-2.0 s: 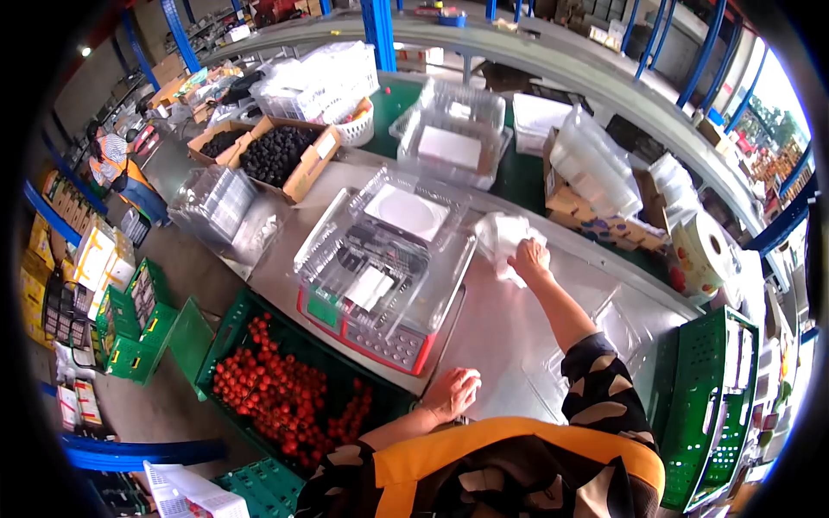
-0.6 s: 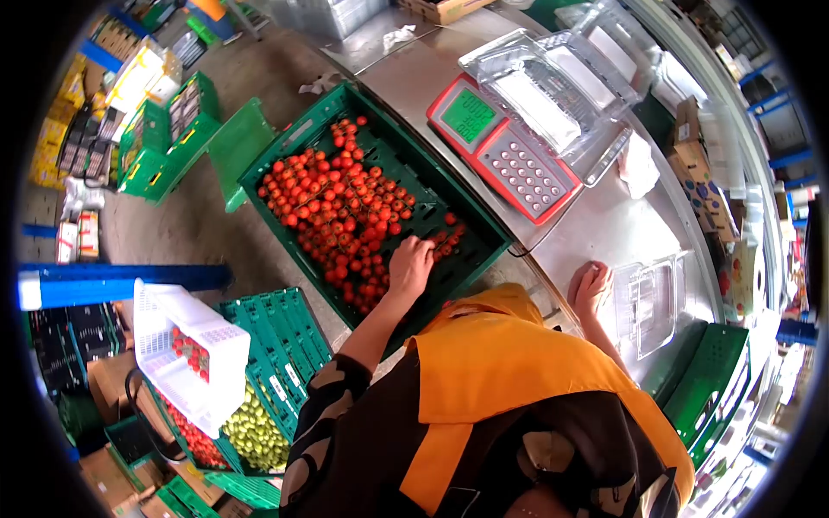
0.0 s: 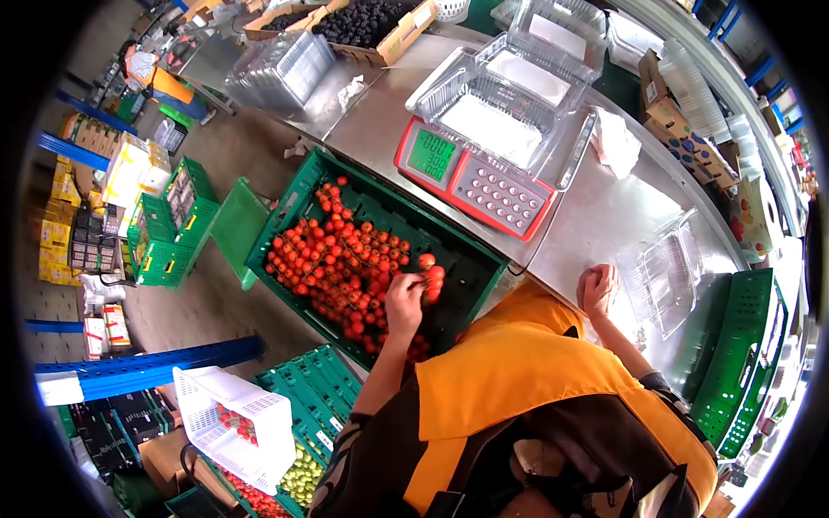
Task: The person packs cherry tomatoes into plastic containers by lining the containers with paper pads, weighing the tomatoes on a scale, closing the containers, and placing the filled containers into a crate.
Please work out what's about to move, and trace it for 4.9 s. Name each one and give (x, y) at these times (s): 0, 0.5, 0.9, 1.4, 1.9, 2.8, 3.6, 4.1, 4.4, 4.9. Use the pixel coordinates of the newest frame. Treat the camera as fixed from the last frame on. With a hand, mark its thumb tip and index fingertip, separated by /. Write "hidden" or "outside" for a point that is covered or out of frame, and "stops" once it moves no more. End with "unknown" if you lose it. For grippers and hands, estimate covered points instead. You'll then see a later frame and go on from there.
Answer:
vine of red cherry tomatoes: (426, 277) (351, 182) (461, 82) (507, 107) (499, 101) stops
vine of red cherry tomatoes: hidden hidden hidden hidden (373, 249) (336, 198) (490, 127) (497, 124) (485, 118) (485, 118)
left hand: (422, 285)/(420, 279) (316, 177)/(316, 154) (465, 58)/(474, 48) (512, 100)/(520, 99) (382, 246)/(386, 239) (334, 189)/(330, 173) (492, 116)/(501, 108) (540, 107)/(544, 105) (358, 197)/(359, 191) (364, 264)/(364, 256)

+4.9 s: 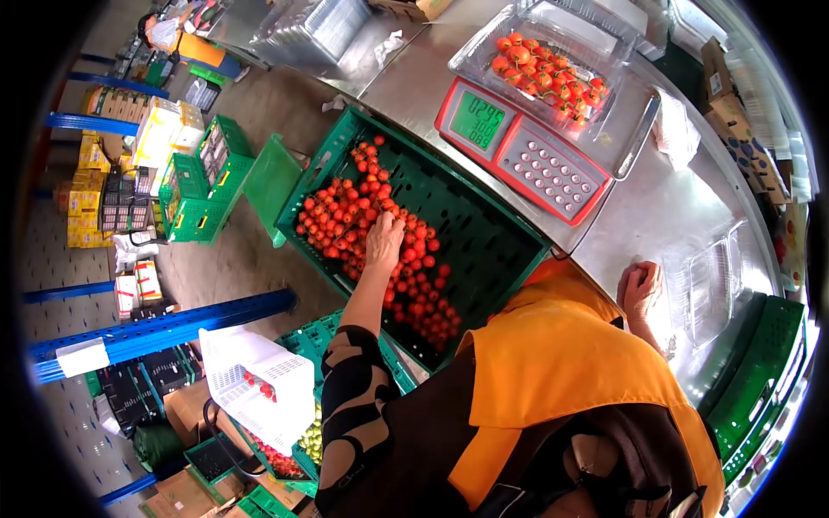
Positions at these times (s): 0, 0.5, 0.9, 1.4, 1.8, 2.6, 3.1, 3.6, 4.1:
vine of red cherry tomatoes: (398, 228) (362, 180) (432, 81) (548, 82) (541, 78) stops
vine of red cherry tomatoes: hidden hidden hidden hidden (402, 223) (402, 223) (399, 224) (379, 195) (403, 71)
left hand: (399, 230)/(400, 222) (343, 185)/(338, 172) (410, 59)/(407, 46) (555, 89)/(559, 84) (367, 142)/(368, 134) (393, 246)/(399, 240) (397, 244)/(406, 238) (355, 191)/(354, 186) (365, 63)/(364, 42)

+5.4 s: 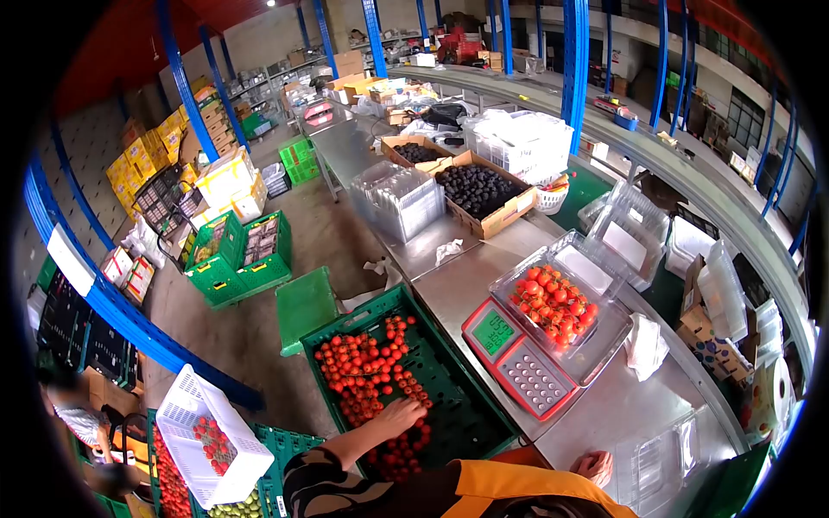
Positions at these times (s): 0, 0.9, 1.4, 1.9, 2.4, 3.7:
vine of red cherry tomatoes: hidden (362, 396) (374, 391) (417, 313) (566, 301) (555, 298)
left hand: (411, 420)/(421, 413) (368, 414)/(376, 402) (369, 391)/(371, 387) (410, 298)/(411, 284) (568, 283)/(583, 281) (412, 393)/(418, 389)

